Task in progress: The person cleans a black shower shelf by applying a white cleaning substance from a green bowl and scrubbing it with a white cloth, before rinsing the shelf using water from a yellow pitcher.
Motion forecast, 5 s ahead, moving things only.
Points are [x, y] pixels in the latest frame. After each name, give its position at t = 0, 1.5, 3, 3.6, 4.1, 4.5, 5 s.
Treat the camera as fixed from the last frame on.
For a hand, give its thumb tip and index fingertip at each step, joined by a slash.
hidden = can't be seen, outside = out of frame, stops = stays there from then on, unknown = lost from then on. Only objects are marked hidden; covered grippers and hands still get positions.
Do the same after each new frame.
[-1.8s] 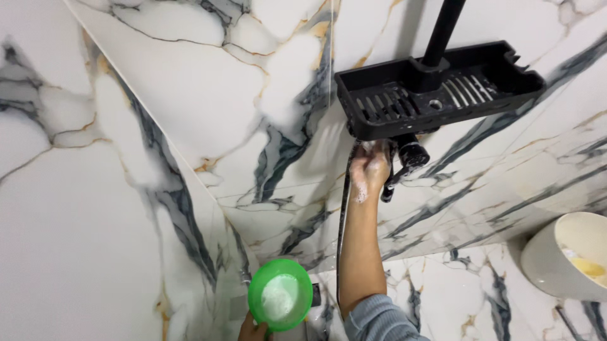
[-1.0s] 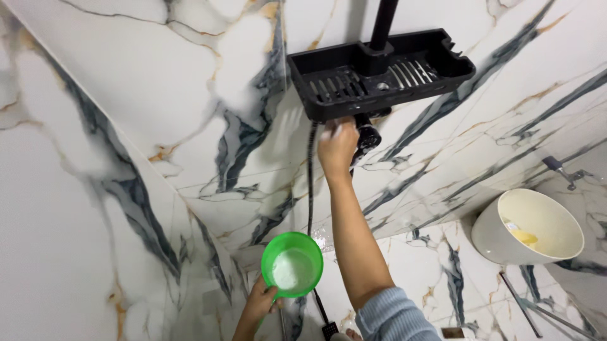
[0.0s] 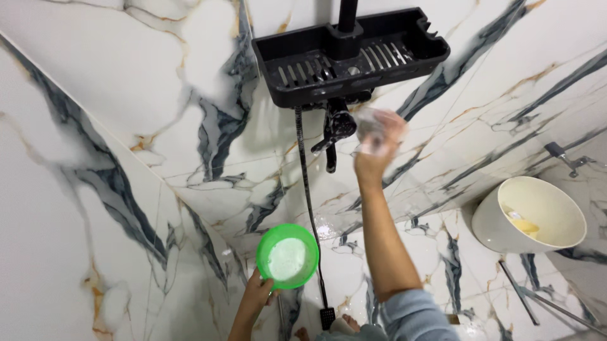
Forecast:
green plastic bowl with handle: [287, 257] [282, 248] [295, 237] [281, 245] [284, 241] [277, 240] [299, 241]
white cleaning cloth: [371, 128] [277, 94] [434, 89] [442, 85] [449, 82] [455, 80] [447, 61]
left hand: [271, 280]/[273, 264] [265, 274]/[263, 258] [277, 258]/[276, 240] [265, 270]/[261, 252] [271, 256]/[266, 238] [269, 254]/[261, 234] [286, 251]/[281, 234]
right hand: [375, 127]/[374, 113] [283, 112]/[274, 104] [444, 81]/[447, 72] [347, 74]/[351, 61] [345, 81]/[357, 60] [482, 63]/[474, 68] [381, 70]/[372, 67]

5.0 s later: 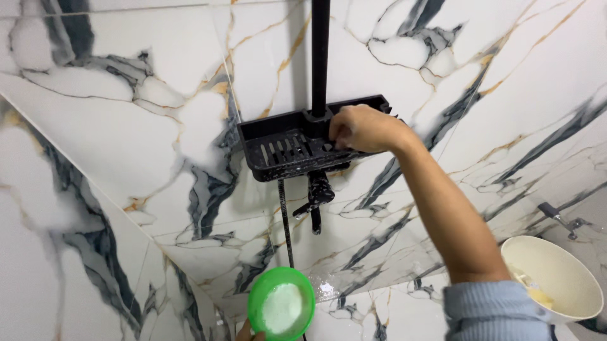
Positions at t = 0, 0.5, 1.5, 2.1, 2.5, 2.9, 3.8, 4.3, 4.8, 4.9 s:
green plastic bowl with handle: [282, 303] [313, 290] outside outside outside stops
white cleaning cloth: [403, 137] [389, 120] outside outside outside [384, 215] [359, 171] [334, 177] [360, 158] [366, 154]
left hand: [268, 314]/[264, 294] [290, 312]/[289, 291] outside outside outside/[356, 322] [327, 229]/[322, 213] [322, 166]/[327, 166] [331, 183]/[323, 172] [322, 156]/[318, 155] [321, 160]/[319, 159]
right hand: [348, 142]/[341, 140] [394, 121]/[399, 114] outside outside outside [385, 224]/[391, 216] [343, 161]/[339, 160] [339, 186]/[337, 178] [360, 187]/[357, 179] [364, 188]/[362, 180]

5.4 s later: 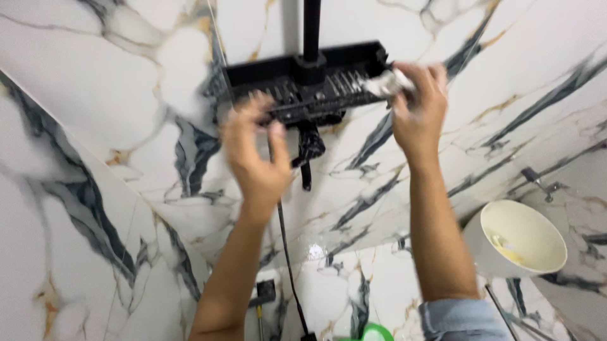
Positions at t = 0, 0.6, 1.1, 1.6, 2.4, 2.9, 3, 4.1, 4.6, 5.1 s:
white cleaning cloth: [387, 85] [318, 96] [238, 85] [263, 90] [251, 96] [243, 100] [245, 95] [259, 53] [248, 76] [272, 57]
left hand: [280, 130]/[265, 105] [246, 107]/[224, 70] [247, 109]/[225, 74] [247, 110]/[224, 73] [246, 109]/[230, 72] [229, 89]/[226, 68] [229, 92]/[229, 71] [241, 96]/[231, 79] [245, 96]/[235, 77] [243, 92]/[232, 73]
right hand: [391, 92]/[392, 71] [321, 94]/[315, 91] [261, 96]/[260, 94] [263, 92]/[264, 97] [241, 81]/[243, 79] [239, 96]/[242, 93] [234, 80]/[233, 66] [259, 66]/[256, 54] [260, 79]/[252, 79] [276, 72]/[280, 67]

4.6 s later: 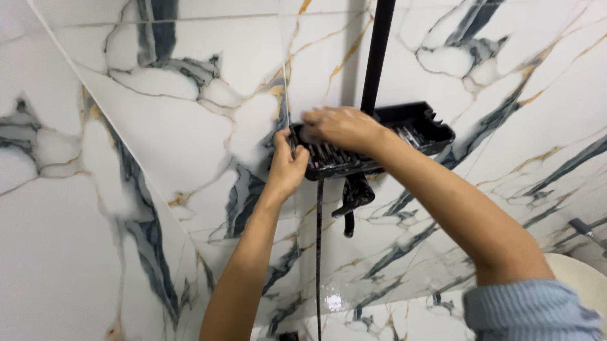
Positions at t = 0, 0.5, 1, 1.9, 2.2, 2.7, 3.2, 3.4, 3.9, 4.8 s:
white cleaning cloth: [309, 133] [331, 116] [338, 99] [323, 151] [384, 134] [385, 131] [385, 112] [389, 115] [389, 123] [385, 125]
left hand: [303, 149]/[294, 132] [301, 145]/[292, 129] [308, 147]/[294, 128] [291, 142]/[290, 127] [295, 146]/[293, 132] [344, 139]/[329, 104] [356, 145]/[345, 110] [358, 146]/[346, 110] [357, 145]/[349, 110] [342, 138]/[351, 110]
right hand: [320, 135]/[312, 135] [335, 129]/[337, 124] [339, 113]/[336, 108] [342, 157]/[333, 154] [387, 139]/[383, 134] [390, 142]/[384, 131] [392, 132]/[387, 127] [395, 139]/[386, 131] [388, 133]/[390, 127] [380, 118]/[378, 113]

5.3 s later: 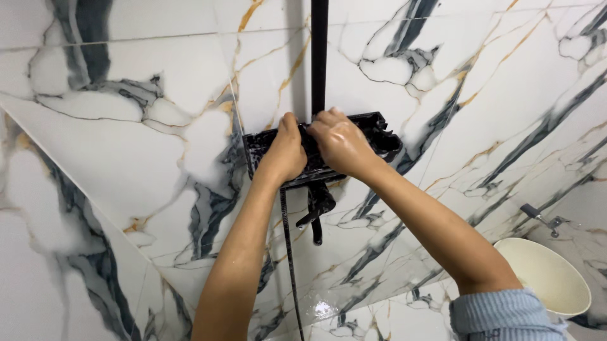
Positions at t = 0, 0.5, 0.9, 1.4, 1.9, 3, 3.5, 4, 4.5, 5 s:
white cleaning cloth: [342, 131] [349, 129] [367, 108] [385, 125] [366, 127] [353, 177] [350, 161] [348, 178] [355, 154] [358, 154]
left hand: [294, 149]/[294, 124] [307, 147]/[301, 119] [305, 146]/[298, 128] [306, 149]/[297, 129] [305, 149]/[298, 129] [338, 171]/[324, 165] stops
right hand: [320, 139]/[312, 132] [349, 122]/[346, 126] [364, 134]/[366, 136] [393, 151]/[375, 159] [366, 135]/[367, 126] [362, 178]/[358, 161] [404, 170]/[364, 144] [391, 157]/[363, 140] [402, 156]/[378, 133] [419, 151]/[380, 130]

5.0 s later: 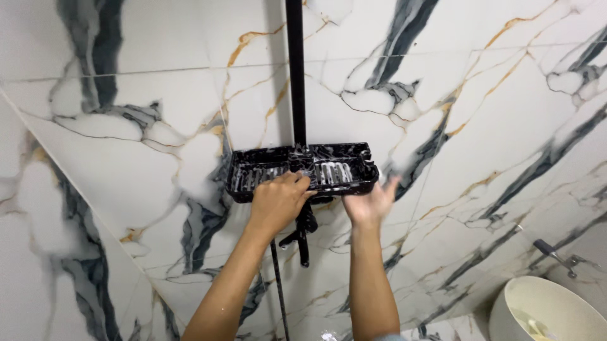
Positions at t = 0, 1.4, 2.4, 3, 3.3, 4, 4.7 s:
white cleaning cloth: [340, 176] [377, 162] [365, 201] [291, 201] [276, 196] [288, 200] [275, 200]
left hand: [314, 191]/[302, 184] [315, 194]/[302, 186] [315, 194]/[301, 186] [234, 220]/[226, 205] [235, 221]/[234, 209] [246, 225]/[248, 217] [270, 209]/[266, 205]
right hand: [399, 176]/[361, 154] [375, 167]/[379, 163] [352, 198]/[358, 195] [283, 197]/[283, 200] [253, 196]/[252, 197] [270, 203]/[262, 197] [284, 167]/[288, 166]

